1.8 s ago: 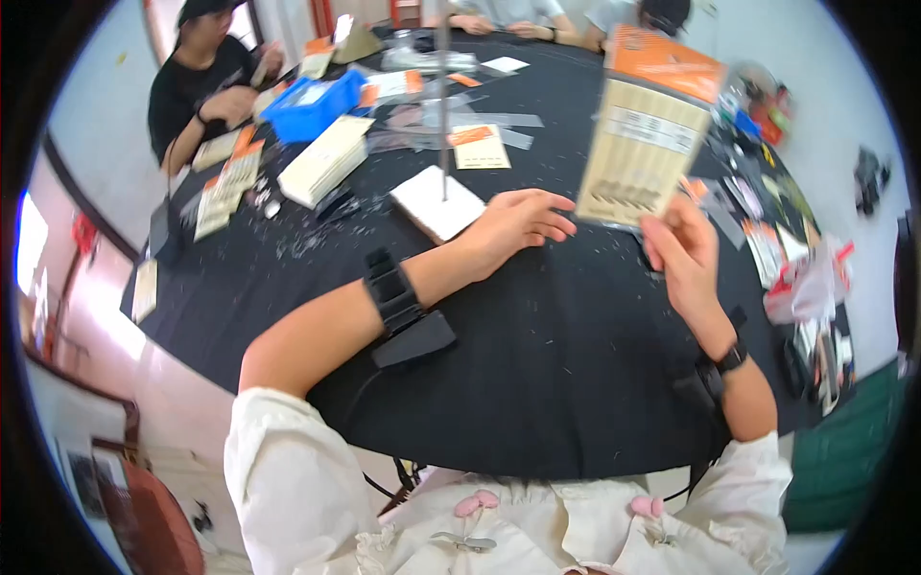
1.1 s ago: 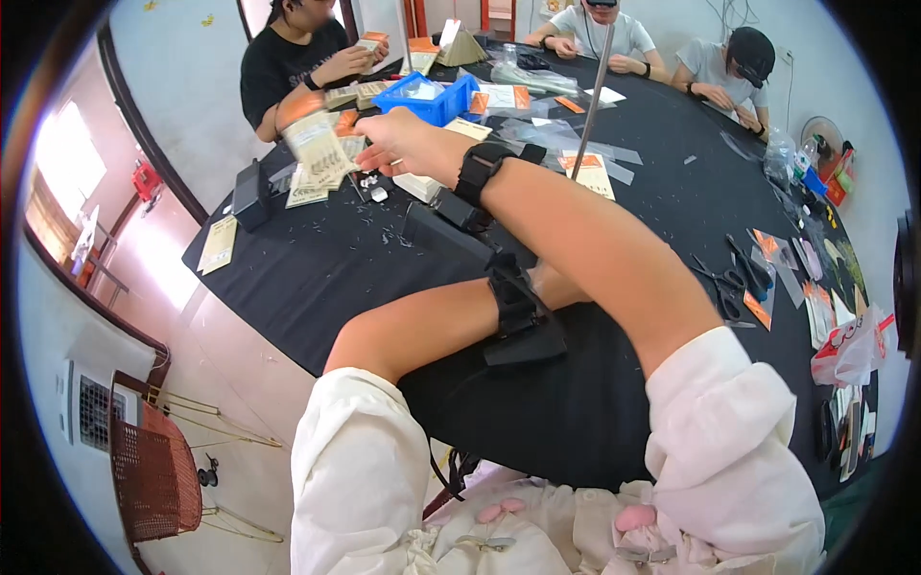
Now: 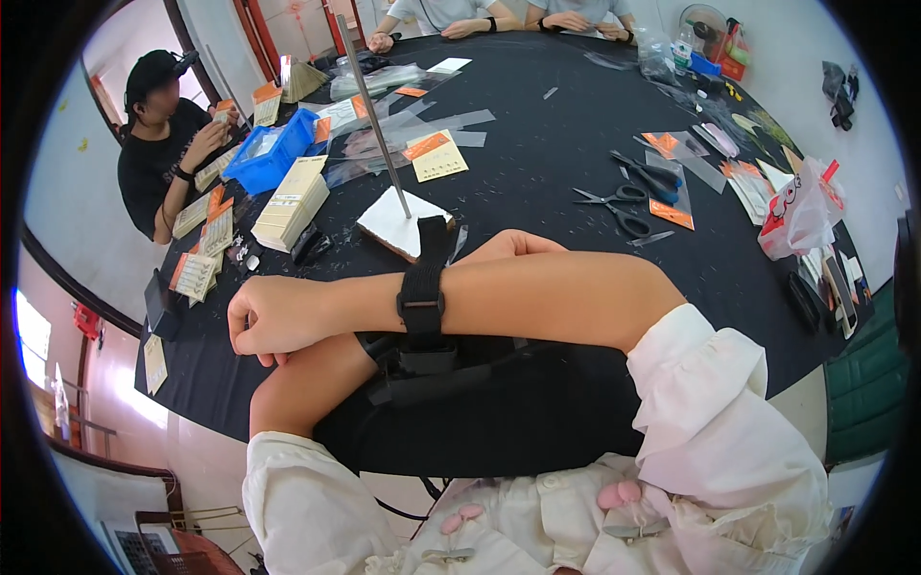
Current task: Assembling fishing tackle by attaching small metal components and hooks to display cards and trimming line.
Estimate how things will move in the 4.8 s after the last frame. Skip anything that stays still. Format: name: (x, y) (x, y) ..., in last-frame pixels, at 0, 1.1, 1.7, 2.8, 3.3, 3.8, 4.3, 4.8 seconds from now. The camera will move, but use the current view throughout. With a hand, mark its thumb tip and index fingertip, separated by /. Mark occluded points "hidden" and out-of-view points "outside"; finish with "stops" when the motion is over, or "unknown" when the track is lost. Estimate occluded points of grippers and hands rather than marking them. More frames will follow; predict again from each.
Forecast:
yellow display card: (291, 197) (291, 197) (291, 197) (279, 199) (277, 187) (270, 183) (239, 149) (245, 145)
left hand: (546, 261)/(564, 261) (569, 287)/(573, 278) (558, 286)/(563, 275) (282, 168)/(267, 179) (273, 168)/(272, 177) (258, 172)/(259, 178) (217, 141)/(222, 144) (203, 138)/(205, 147)
right hand: (245, 348)/(247, 351) (333, 143)/(325, 160) (372, 139)/(361, 154) (661, 240)/(652, 249) stops

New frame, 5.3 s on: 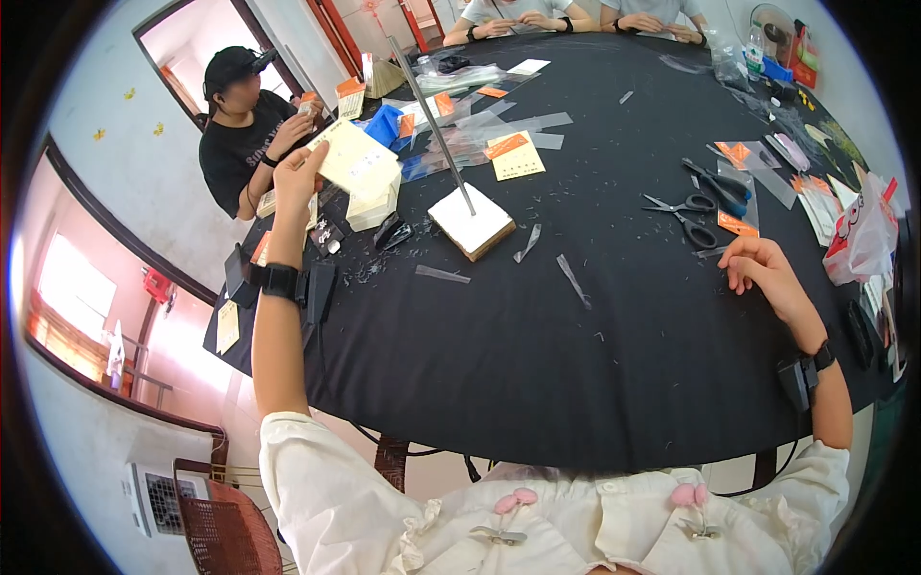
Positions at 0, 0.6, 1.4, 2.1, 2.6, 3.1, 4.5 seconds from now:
yellow display card: (353, 158) (404, 167) stops
yellow display card: (370, 201) (300, 121) (623, 201) (563, 152) (562, 164) (581, 171) (613, 196)
left hand: (326, 142)/(326, 154) (267, 142)/(273, 144) (604, 231)/(606, 221) (556, 180)/(561, 182) (554, 189)/(559, 188) (566, 197)/(567, 204) (600, 233)/(598, 217)
right hand: (733, 258)/(725, 267) (733, 259)/(725, 268) (644, 231)/(634, 232) (613, 283)/(597, 225) (596, 329)/(577, 342) (668, 424)/(640, 436) (626, 230)/(609, 235)

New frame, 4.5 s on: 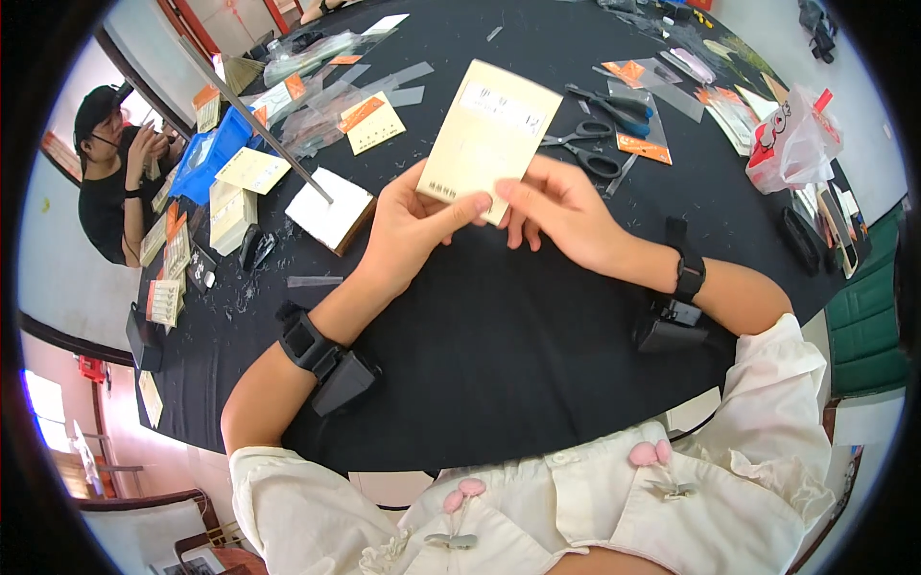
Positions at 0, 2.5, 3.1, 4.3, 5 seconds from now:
yellow display card: (489, 141) (425, 118) (440, 117) (461, 124) (457, 123)
left hand: (477, 189)/(473, 170) (451, 170)/(446, 154) (456, 171)/(459, 162) (461, 183)/(468, 178) (451, 169)/(471, 172)
right hand: (507, 179)/(488, 188) (507, 232)/(469, 166) (506, 236)/(469, 170) (500, 172)/(488, 175) (504, 172)/(491, 174)

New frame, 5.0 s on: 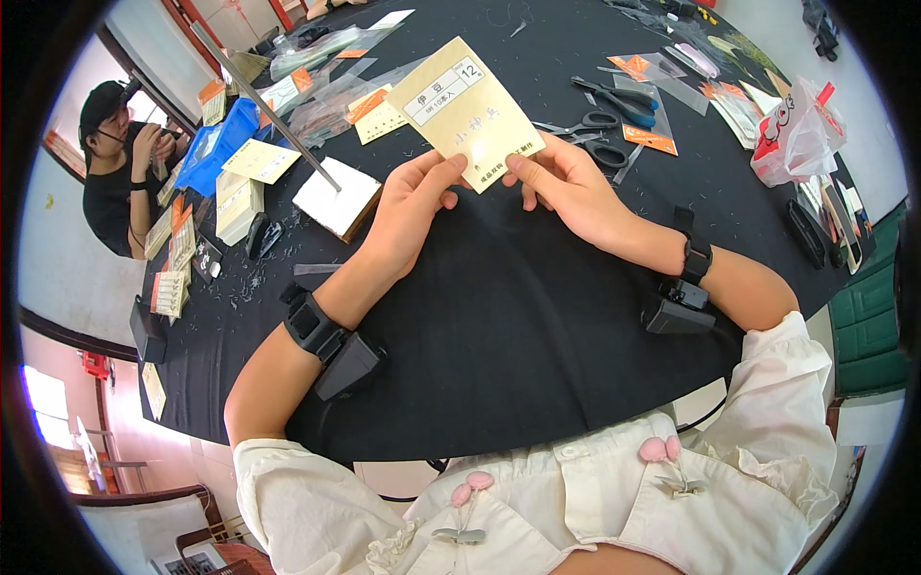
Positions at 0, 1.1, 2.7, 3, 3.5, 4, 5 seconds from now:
yellow display card: (465, 112) (451, 134) (431, 120) (434, 119) (440, 127) (450, 136) (450, 138)
left hand: (460, 157)/(479, 160) (481, 185)/(479, 160) (453, 156)/(459, 155) (454, 158)/(461, 158) (460, 160)/(468, 166) (467, 170)/(473, 171) (464, 170)/(471, 175)

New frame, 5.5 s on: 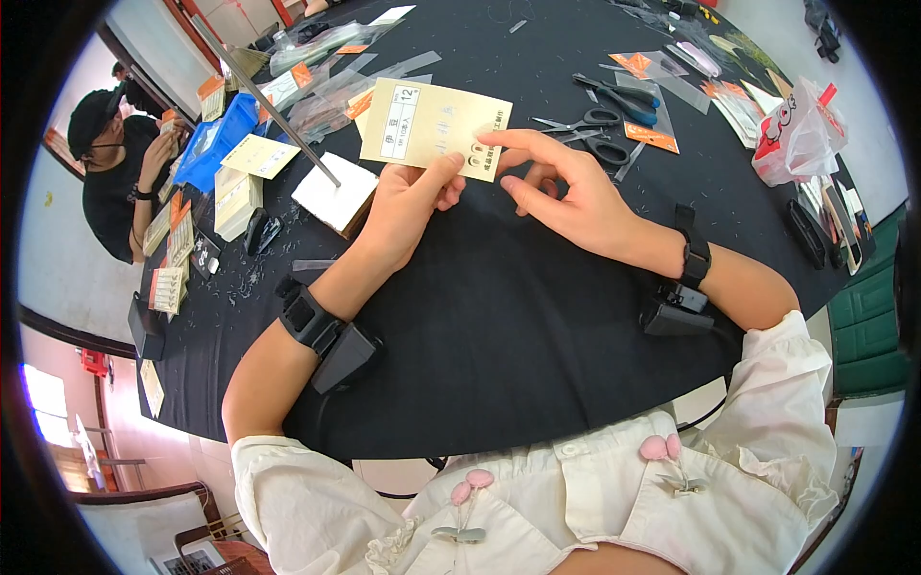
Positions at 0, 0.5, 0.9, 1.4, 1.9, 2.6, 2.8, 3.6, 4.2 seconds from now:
yellow display card: (435, 126) (447, 130) (434, 124) (432, 125) (437, 122) (445, 132) (447, 137) (451, 140) (433, 129)
left hand: (455, 157)/(463, 161) (467, 164)/(473, 170) (456, 156)/(460, 156) (456, 155)/(460, 156) (458, 159)/(464, 159) (463, 162)/(470, 173) (463, 166)/(469, 173) (469, 174)/(480, 170) (458, 160)/(463, 160)
right hand: (515, 188)/(485, 140) (515, 191)/(497, 157) (525, 195)/(487, 140) (524, 198)/(486, 142) (521, 203)/(491, 146) (521, 195)/(493, 140) (519, 197)/(491, 144) (518, 192)/(506, 160) (527, 192)/(494, 134)

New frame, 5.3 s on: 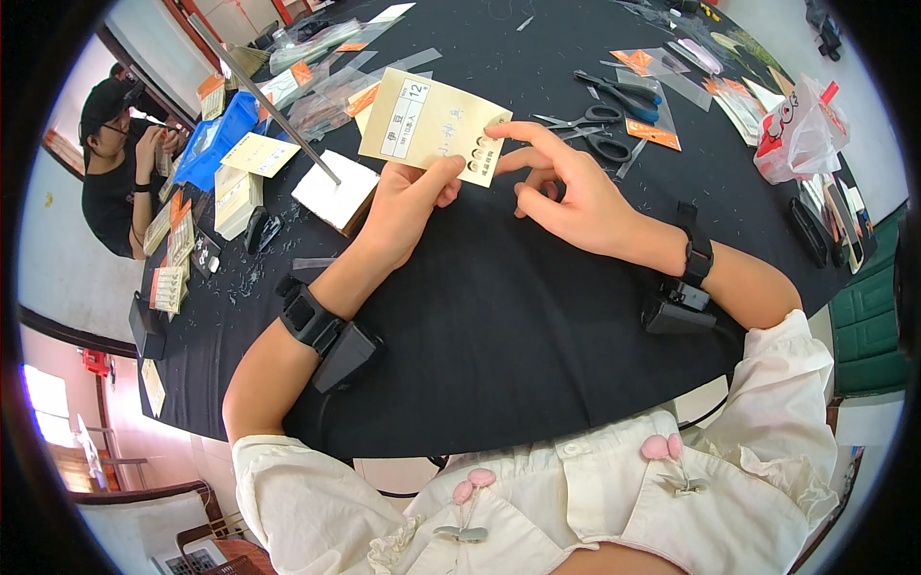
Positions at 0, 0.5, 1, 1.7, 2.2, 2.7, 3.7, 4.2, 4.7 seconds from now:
yellow display card: (435, 124) (439, 126) (442, 131) (451, 136) (451, 134) (442, 132) (446, 134) (442, 137) (438, 137)
right hand: (524, 193)/(495, 134) (524, 191)/(504, 134) (521, 194)/(492, 134) (518, 192)/(504, 155) (519, 191)/(510, 159) (520, 185)/(511, 145) (523, 160)/(520, 140) (521, 155)/(509, 132) (526, 157)/(506, 129)

